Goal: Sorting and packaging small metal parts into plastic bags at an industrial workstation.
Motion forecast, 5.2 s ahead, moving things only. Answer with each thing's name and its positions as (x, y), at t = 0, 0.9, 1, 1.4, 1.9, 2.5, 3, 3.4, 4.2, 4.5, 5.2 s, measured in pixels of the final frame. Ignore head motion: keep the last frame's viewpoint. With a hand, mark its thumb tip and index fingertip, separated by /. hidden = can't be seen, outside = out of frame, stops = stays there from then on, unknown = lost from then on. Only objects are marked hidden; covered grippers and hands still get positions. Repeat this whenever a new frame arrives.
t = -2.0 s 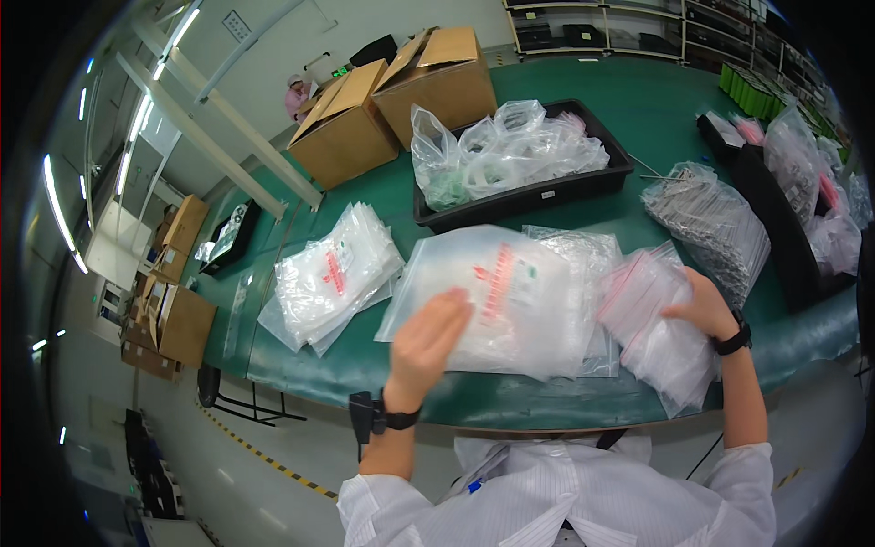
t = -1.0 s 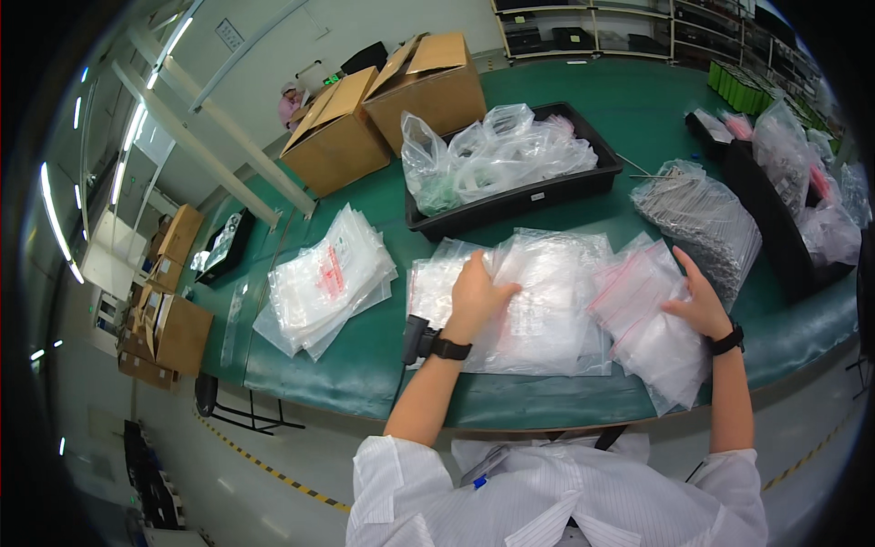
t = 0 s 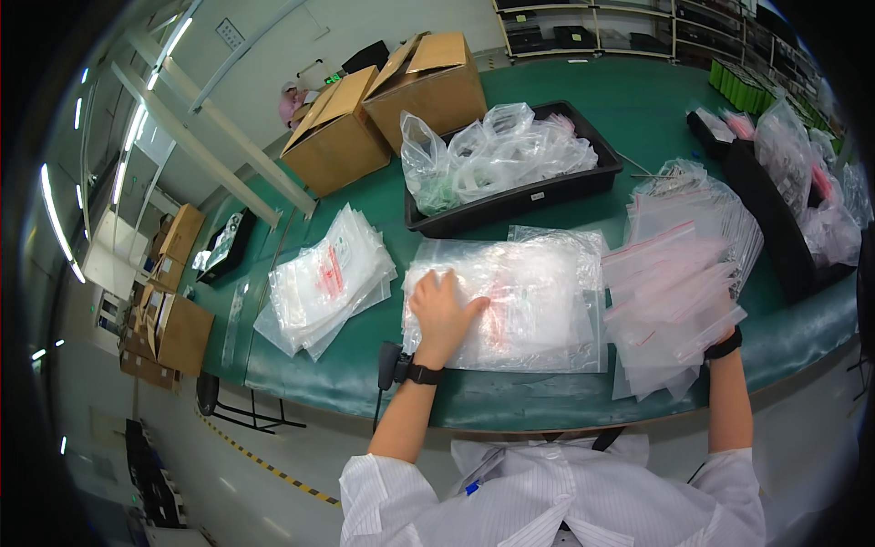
stack of small red-striped zip bags: (670, 304) (651, 299) (653, 297) (667, 296) (661, 359) (684, 273) (694, 266) (690, 265) (630, 354) (654, 298) (667, 282)
plain clear plastic bag: (489, 301) (390, 269) (344, 266) (329, 279) (329, 279) (329, 279) hidden hidden hidden hidden hidden
large clear plastic bag: hidden (501, 309) (501, 309) (501, 309) (501, 309) (507, 316) (300, 240) (327, 278) (327, 278) (327, 278) hidden
large clear bag with red print and label: hidden hidden hidden hidden hidden hidden (499, 312) (499, 312) (499, 312) (499, 309) (294, 268)
left hand: (484, 305)/(449, 272) (325, 271)/(322, 271) (293, 273)/(288, 272) (457, 299)/(448, 254) (545, 296)/(562, 279) (467, 370)/(480, 347) (283, 306)/(287, 283) (406, 317)/(400, 277) (588, 380)/(593, 363) (518, 374)/(519, 339) (280, 323)/(279, 306)
right hand: (691, 287)/(688, 263) (676, 291)/(677, 261) (677, 287)/(679, 260) (689, 285)/(691, 257) (647, 311)/(641, 272) (690, 306)/(695, 282) (693, 307)/(699, 284) (695, 306)/(700, 284) (631, 337)/(623, 314) (665, 310)/(664, 289) unknown

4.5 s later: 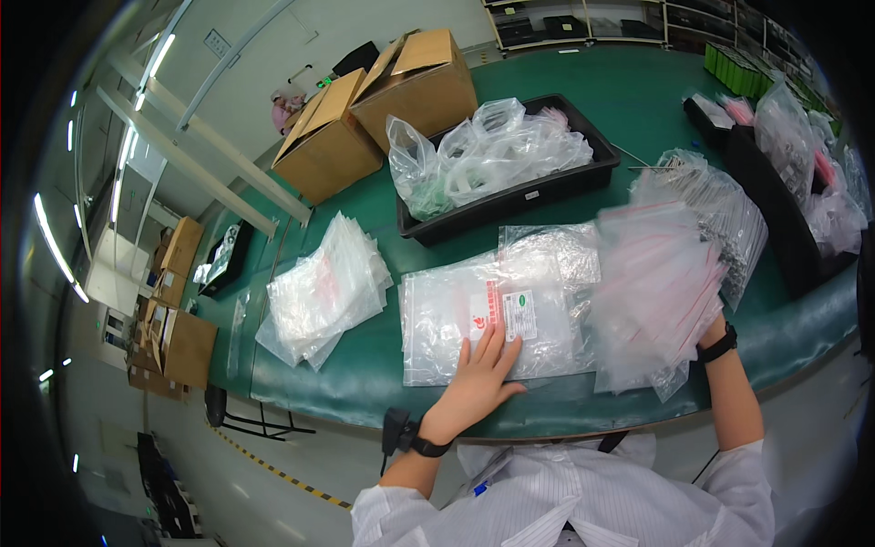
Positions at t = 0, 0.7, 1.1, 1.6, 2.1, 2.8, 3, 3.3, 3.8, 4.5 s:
stack of small red-striped zip bags: (656, 294) (669, 276) (676, 267) (691, 306) (665, 301) (692, 259) (684, 257) (684, 267) (678, 275) (725, 288)
large clear bag with red print and label: (495, 317) (285, 284) (319, 289) (319, 289) (319, 289) (319, 289) hidden hidden hidden hidden
large clear bag with red print and label: hidden (505, 326) (505, 326) (505, 326) (494, 316) (214, 273) (312, 279) (317, 293) stops
left hand: (518, 379)/(518, 343) (276, 339)/(274, 322) (393, 314)/(388, 284) (524, 286)/(534, 267) (550, 372)/(546, 308) (246, 338)/(240, 319) (312, 317)/(315, 296) (427, 324)/(423, 280) (447, 323)/(457, 292) (557, 294)/(561, 258)

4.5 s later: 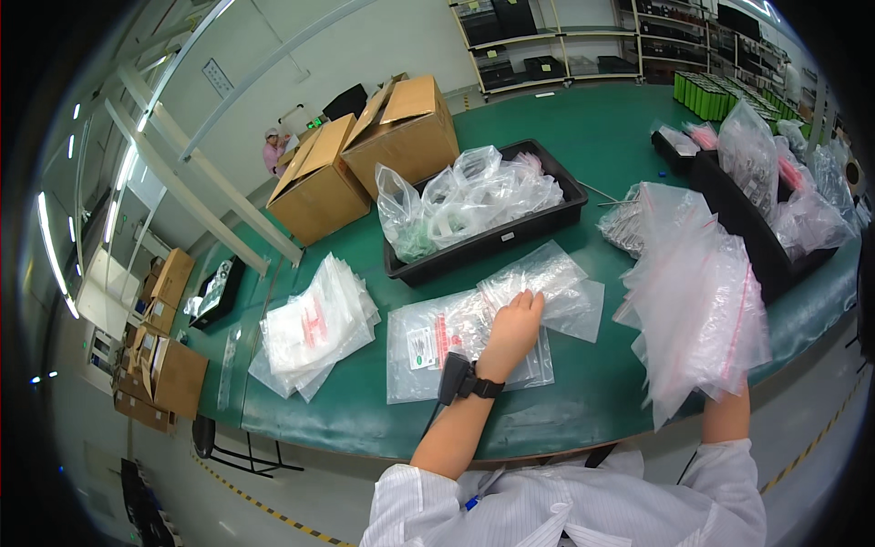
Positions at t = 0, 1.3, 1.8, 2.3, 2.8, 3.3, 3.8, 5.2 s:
stack of small red-striped zip bags: (694, 304) (589, 329) (587, 332) (586, 331) (586, 328) (585, 333) stops
large clear bag with red print and label: (458, 349) (300, 270) (313, 315) (313, 315) hidden hidden hidden hidden
small clear plastic bag: hidden (435, 325) (440, 322) (269, 297) (304, 324) (304, 324) hidden hidden
large clear bag with red print and label: hidden (467, 346) (467, 346) (467, 346) (467, 346) (468, 340) (324, 301) (314, 322)
left hand: (536, 325)/(538, 292) (289, 324)/(291, 303) (451, 349)/(456, 320) (272, 330)/(254, 298) (566, 357)/(577, 322) (455, 385)/(457, 352) (298, 345)/(301, 322) (488, 301)/(489, 291)
right hand: (676, 298)/(670, 280) (596, 311)/(587, 294) (594, 312)/(586, 295) (592, 313)/(584, 295) (597, 293)/(585, 280) (593, 295)/(585, 288) (596, 295)/(589, 288) (609, 205)/(611, 196)

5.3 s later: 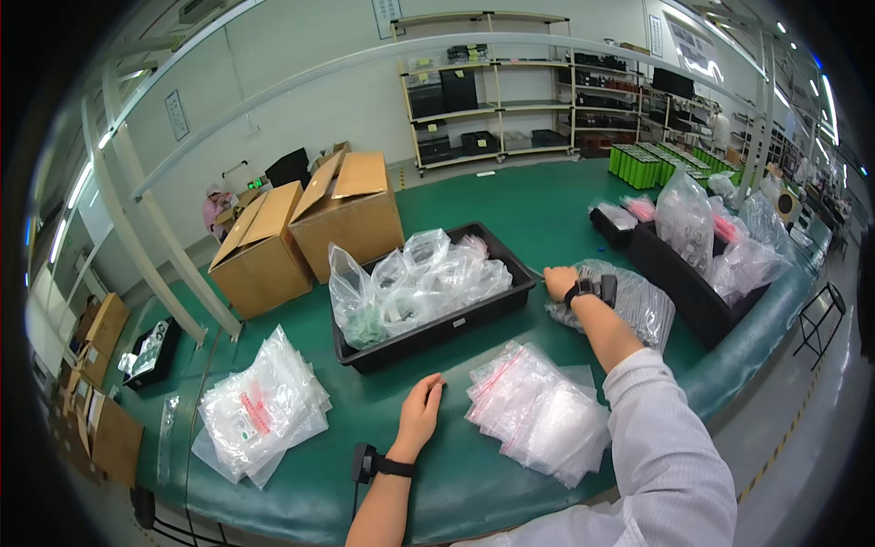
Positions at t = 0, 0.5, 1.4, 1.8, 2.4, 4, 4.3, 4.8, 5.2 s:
stack of small red-striped zip bags: (539, 412) (539, 412) (539, 412) (539, 412) (539, 412) (531, 411) (535, 412) (612, 369) (588, 370)
clear bag of metal rods: (626, 304) (626, 304) (626, 304) (600, 320) (624, 323) (648, 306) stops
thin loose metal rods: (537, 275) (586, 267) (573, 274) hidden hidden hidden hidden hidden hidden
black tray holding bags of parts: (431, 297) (431, 297) (431, 297) (431, 297) (431, 297) (426, 299) (426, 310) (433, 382) (438, 401)
open clear bag of small parts: hidden hidden hidden hidden hidden (419, 255) (419, 263) (423, 327) (436, 344)
clear bag of green parts: hidden hidden hidden hidden hidden hidden hidden (375, 353) (384, 377)
clear bag of dark metal parts: hidden hidden hidden hidden hidden hidden hidden (506, 379) (521, 394)
left hand: (436, 387)/(436, 377) (441, 386)/(440, 376) (445, 389)/(442, 377) (443, 392)/(441, 380) (439, 396)/(441, 382) (426, 339)/(411, 324) (425, 343)/(408, 339) (416, 450)/(404, 442) (418, 444)/(405, 434)
right hand: (548, 280)/(548, 276) (600, 277)/(600, 273) (588, 287)/(583, 285) (574, 311)/(592, 299) (573, 332)/(592, 324) (552, 406)/(564, 353) (540, 422)/(557, 362) (626, 366)/(637, 314) (590, 339)/(588, 302)

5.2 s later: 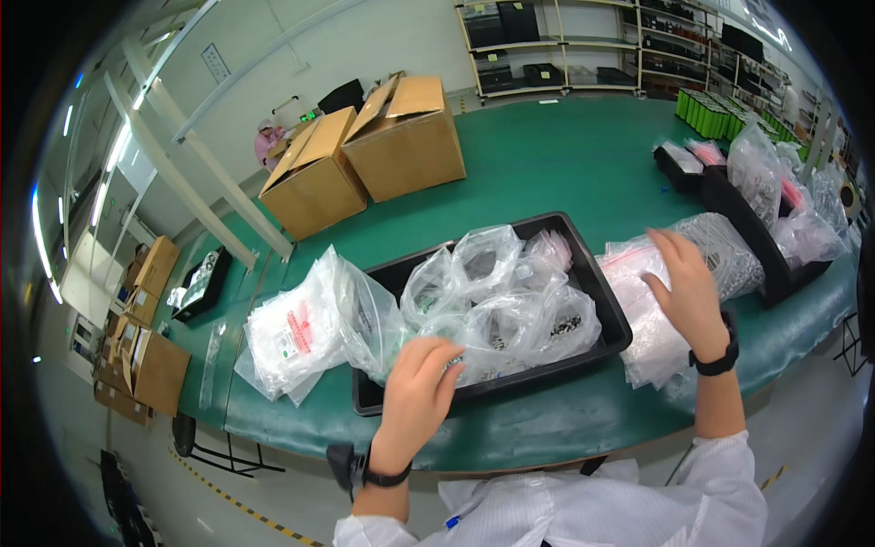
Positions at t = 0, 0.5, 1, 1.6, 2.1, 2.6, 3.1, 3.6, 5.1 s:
stack of small red-striped zip bags: (645, 308) (643, 272) stops
open clear bag of small parts: (485, 258) (485, 258) (485, 258) (485, 258) (481, 261) (502, 235) (480, 225) (477, 226) (493, 237)
clear bag of green parts: (429, 290) (429, 290) (429, 290) (429, 290) (424, 282) (434, 287) (429, 283) (431, 284) (441, 322)
clear bag of silver screws: (503, 328) (509, 354) hidden hidden (494, 350) stops
clear bag of dark metal parts: (566, 321) (566, 321) (580, 343) (569, 336) stops
left hand: (459, 364)/(447, 352) (532, 404)/(504, 384) (568, 358)/(577, 343) (511, 342)/(516, 309) (461, 316)/(447, 300) (463, 327)/(442, 301) (468, 298)/(474, 283) (465, 301)/(478, 289) (461, 369)/(463, 342)
right hand: (650, 276)/(652, 235) (523, 380)/(547, 371) (580, 342)/(579, 339) (567, 313)/(554, 302) (490, 277)/(487, 259) (516, 260)/(511, 253) (492, 257)/(495, 256) (494, 249)/(489, 250) (461, 325)/(461, 320)

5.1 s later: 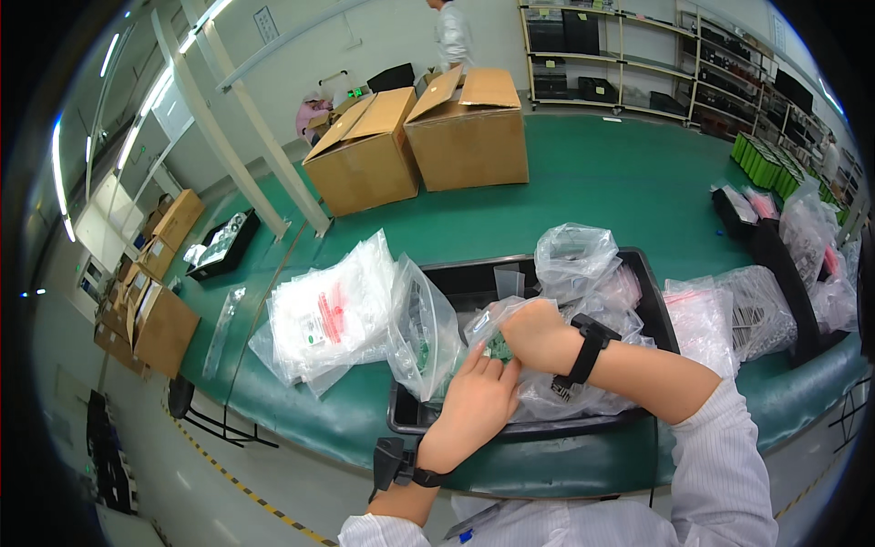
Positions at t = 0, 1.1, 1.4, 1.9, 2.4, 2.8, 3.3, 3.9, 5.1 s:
stack of small red-striped zip bags: (700, 325) (700, 325) (700, 325) (700, 325) (700, 325) (700, 325) (700, 325) (700, 325) (697, 363)
clear bag of green parts: (495, 335) (503, 315) stops
clear bag of silver screws: (563, 380) (563, 380) (572, 389) (584, 383) stops
clear bag of small silver parts: (586, 324) (586, 324) (586, 324) (586, 324) (595, 342) (601, 327) (569, 331) (586, 329) (586, 329)
left hand: (511, 390)/(519, 361) (386, 370)/(345, 335) (581, 443)/(570, 405) (586, 427)/(581, 399) (594, 382)/(574, 370) (615, 374)/(587, 370) (584, 385)/(572, 354) (648, 480)/(678, 449) (606, 403)/(611, 346)
right hand: (513, 341)/(514, 336) (507, 376)/(523, 340) (593, 433)/(601, 424) (627, 345)/(620, 330) (615, 363)/(618, 336) (645, 363)/(638, 359) (645, 388)/(636, 370) (699, 384)/(703, 339) (673, 343)/(688, 321)

